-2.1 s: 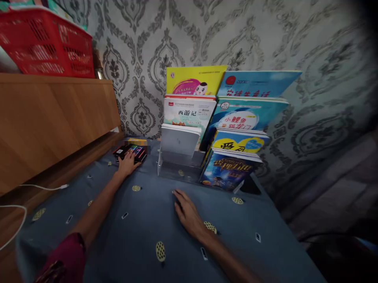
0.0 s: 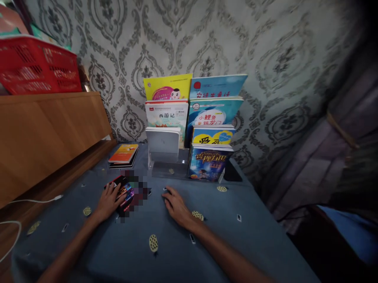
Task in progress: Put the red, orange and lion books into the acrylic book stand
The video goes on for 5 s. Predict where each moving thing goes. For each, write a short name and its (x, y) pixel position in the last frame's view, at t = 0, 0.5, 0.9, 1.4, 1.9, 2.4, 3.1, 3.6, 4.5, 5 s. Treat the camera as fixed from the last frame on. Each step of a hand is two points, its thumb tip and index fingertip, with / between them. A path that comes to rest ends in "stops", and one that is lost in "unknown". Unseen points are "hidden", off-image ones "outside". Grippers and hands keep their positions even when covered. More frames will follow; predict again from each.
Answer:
red and black folk culture book: (128, 195) (144, 211) (168, 223) (174, 225) (173, 222) (173, 221) (173, 222) (174, 222) (162, 206) (161, 203)
left hand: (123, 194)/(119, 184) (136, 213)/(138, 195) (163, 224)/(164, 201) (170, 224)/(171, 201) (169, 224)/(168, 200) (172, 216)/(169, 195) (181, 214)/(192, 209) (180, 230)/(196, 231) (185, 217)/(189, 206) (157, 195)/(160, 186)
right hand: (166, 201)/(160, 196) (165, 199)/(159, 194) (166, 200)/(159, 196) (166, 202)/(159, 193) (183, 207)/(178, 195) (189, 199)/(182, 188) (189, 194)/(182, 187) (188, 197)/(181, 187) (193, 194)/(187, 187) (187, 202)/(180, 199)

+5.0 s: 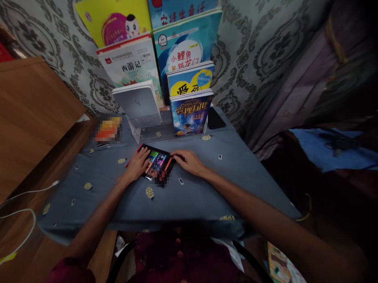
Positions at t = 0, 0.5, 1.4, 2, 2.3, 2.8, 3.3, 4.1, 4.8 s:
red and black folk culture book: (152, 164) (154, 164) (159, 165) (160, 163) (159, 164) (157, 163) (160, 162) (163, 168) (163, 164)
left hand: (148, 159)/(150, 151) (152, 159)/(153, 150) (182, 177)/(187, 170) (171, 152)/(180, 147) (167, 154)/(174, 148) (162, 184)/(172, 175) (147, 174)/(146, 160) (159, 184)/(160, 172) (144, 158)/(150, 166)
right hand: (174, 157)/(168, 156) (177, 155)/(170, 153) (181, 144)/(176, 143) (179, 148)/(173, 147) (176, 157)/(169, 155) (175, 158)/(170, 156) (139, 172)/(140, 159) (173, 160)/(172, 154) (175, 148)/(178, 156)

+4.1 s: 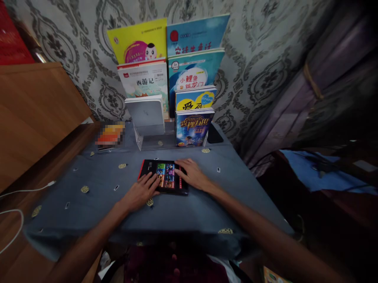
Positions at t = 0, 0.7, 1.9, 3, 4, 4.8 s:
red and black folk culture book: (164, 176) (166, 171) (169, 182) (170, 179) (167, 181) (166, 181)
left hand: (159, 191)/(160, 179) (148, 164)/(152, 173) (152, 167)/(155, 157) (181, 197)/(191, 191) (156, 164)/(163, 158) (157, 164)/(163, 158)
right hand: (174, 169)/(173, 162) (180, 157)/(181, 165) (177, 164)/(171, 159) (177, 162)/(173, 156) (153, 183)/(152, 171) (175, 200)/(166, 185)

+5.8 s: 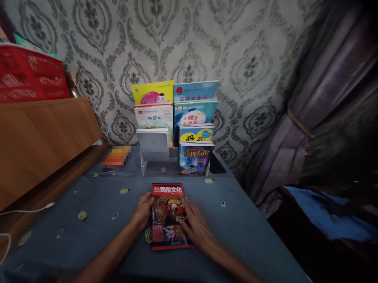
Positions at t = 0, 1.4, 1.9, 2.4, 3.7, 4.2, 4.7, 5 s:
red and black folk culture book: (170, 215) (162, 190) (160, 178) (152, 133) (157, 139) (157, 141) (157, 145) (156, 144)
left hand: (158, 197)/(156, 193) (144, 187)/(147, 187) (145, 178)/(146, 178) (138, 134)/(140, 129) (144, 138)/(143, 134) (143, 140)/(142, 137) (143, 138)/(144, 125) (142, 138)/(143, 125)
right hand: (181, 219)/(180, 198) (177, 193)/(175, 184) (173, 183)/(171, 175) (165, 139)/(164, 129) (169, 143)/(166, 142) (170, 144)/(167, 142) (170, 150)/(166, 145) (169, 152)/(168, 143)

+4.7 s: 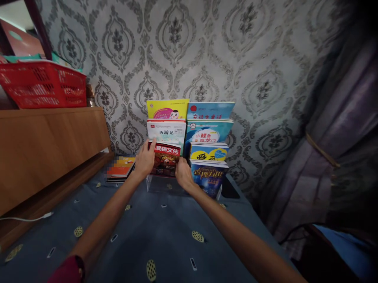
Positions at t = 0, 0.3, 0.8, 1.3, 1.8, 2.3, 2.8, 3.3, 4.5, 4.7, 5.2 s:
orange and yellow book: (120, 168) (120, 168) (120, 168) (120, 168) (120, 168) (120, 168) (120, 167) (120, 169) (118, 176) (117, 177) (119, 194)
left hand: (152, 152)/(155, 139) (151, 151)/(153, 138) (150, 154)/(148, 139) (149, 156)/(151, 148) (148, 156)/(151, 151) (140, 164)/(144, 157) (127, 176)/(123, 170) (127, 179)/(123, 176) unknown
right hand: (179, 167)/(175, 160) (178, 169)/(176, 159) (175, 169)/(177, 156) (172, 168)/(178, 153) (174, 168)/(176, 154) (176, 176)/(176, 161) (174, 214)/(168, 203) (172, 216)/(166, 205) (170, 217)/(164, 209) stops

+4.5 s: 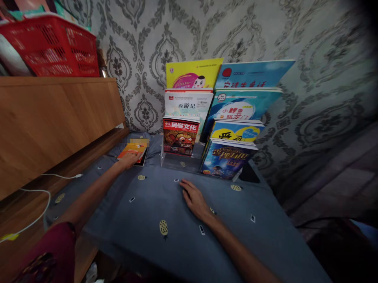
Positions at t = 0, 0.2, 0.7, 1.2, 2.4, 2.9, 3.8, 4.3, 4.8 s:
orange and yellow book: (134, 150) (133, 151) (136, 166) (137, 174) (178, 207) (179, 207) stops
right hand: (183, 191)/(177, 183) (183, 191)/(176, 184) (182, 191)/(176, 185) (182, 192)/(176, 186) (189, 187)/(184, 180) (166, 193)/(163, 182) (189, 191)/(186, 180) (190, 190)/(186, 180) (194, 186)/(187, 176)

